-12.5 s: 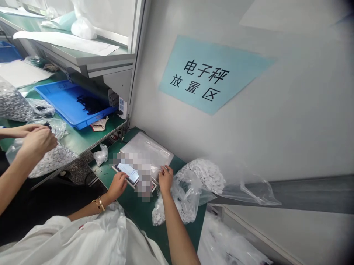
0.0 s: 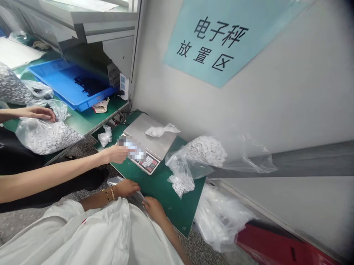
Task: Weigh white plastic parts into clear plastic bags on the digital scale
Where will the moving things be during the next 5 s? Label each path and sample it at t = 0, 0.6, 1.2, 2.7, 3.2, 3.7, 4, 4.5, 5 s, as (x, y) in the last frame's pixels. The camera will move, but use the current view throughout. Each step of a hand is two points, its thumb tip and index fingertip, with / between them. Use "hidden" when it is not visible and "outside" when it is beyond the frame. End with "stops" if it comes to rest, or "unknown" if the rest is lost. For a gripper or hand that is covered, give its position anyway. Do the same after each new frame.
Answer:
empty clear plastic bag: (136, 197) (143, 198) (142, 194) hidden (145, 192) stops
right hand: (144, 203)/(143, 205) (152, 200)/(150, 201) (145, 173)/(144, 168) (141, 172)/(139, 168) (154, 169)/(152, 167) (152, 172)/(151, 169) (157, 184)/(154, 182) (154, 191)/(154, 193) (153, 192)/(154, 195)

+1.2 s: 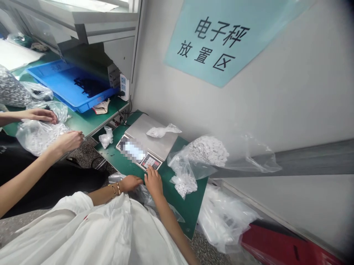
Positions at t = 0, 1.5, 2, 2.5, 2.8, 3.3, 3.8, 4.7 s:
empty clear plastic bag: (145, 196) hidden (148, 194) (148, 195) (148, 195) (149, 195) (148, 194) (154, 198)
right hand: (147, 174)/(146, 169) (143, 173)/(141, 169) (156, 170)/(154, 168) (155, 173)/(153, 170) (160, 185)/(156, 183) (157, 192)/(157, 194) (156, 193)/(156, 197) (179, 193)/(178, 190)

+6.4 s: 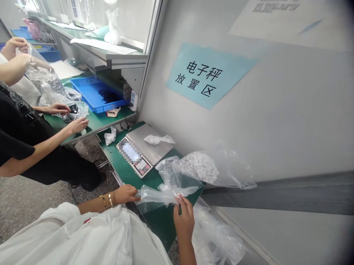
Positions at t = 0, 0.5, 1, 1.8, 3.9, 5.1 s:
empty clear plastic bag: (161, 197) (154, 193) (145, 189) (147, 189) (150, 184) (146, 186)
left hand: (136, 199)/(138, 200) (127, 195)/(126, 197) (125, 202)/(128, 201) (134, 204)/(143, 199) (143, 183)/(147, 183) (130, 181)/(133, 181)
right hand: (178, 203)/(174, 198) (154, 209)/(152, 201) (150, 195)/(149, 185) (154, 191)/(151, 184) (220, 154)/(221, 154) (152, 149)/(150, 150)

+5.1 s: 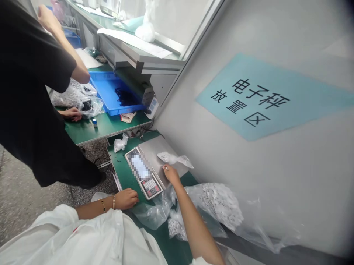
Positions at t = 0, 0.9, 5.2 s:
left hand: (136, 203)/(138, 203) (130, 204)/(130, 201) (129, 201)/(130, 200)

